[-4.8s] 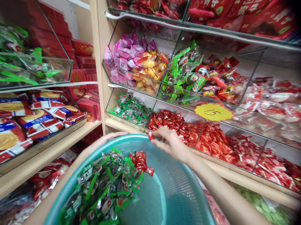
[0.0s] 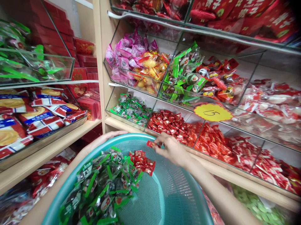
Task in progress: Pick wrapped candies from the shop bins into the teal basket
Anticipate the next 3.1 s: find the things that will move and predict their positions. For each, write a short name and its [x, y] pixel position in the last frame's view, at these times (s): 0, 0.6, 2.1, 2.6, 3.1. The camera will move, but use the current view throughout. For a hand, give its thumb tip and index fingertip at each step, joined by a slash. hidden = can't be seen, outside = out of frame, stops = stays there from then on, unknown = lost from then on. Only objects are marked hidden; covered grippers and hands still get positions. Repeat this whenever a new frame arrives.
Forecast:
red wrapped candy: [152, 144] [152, 160] hidden hidden hidden
red wrapped candy: hidden hidden hidden [176, 128] [150, 151]
right hand: [154, 146]/[154, 146] [154, 158]/[153, 159] [170, 126]/[168, 125] [176, 130]/[172, 125] [151, 154]/[150, 153]

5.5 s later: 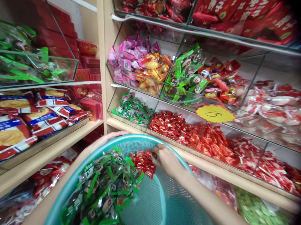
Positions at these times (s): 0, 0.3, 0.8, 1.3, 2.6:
right hand: [153, 156]/[153, 156] [153, 157]/[152, 156] [165, 132]/[163, 132] [166, 131]/[167, 133] [148, 151]/[145, 149]

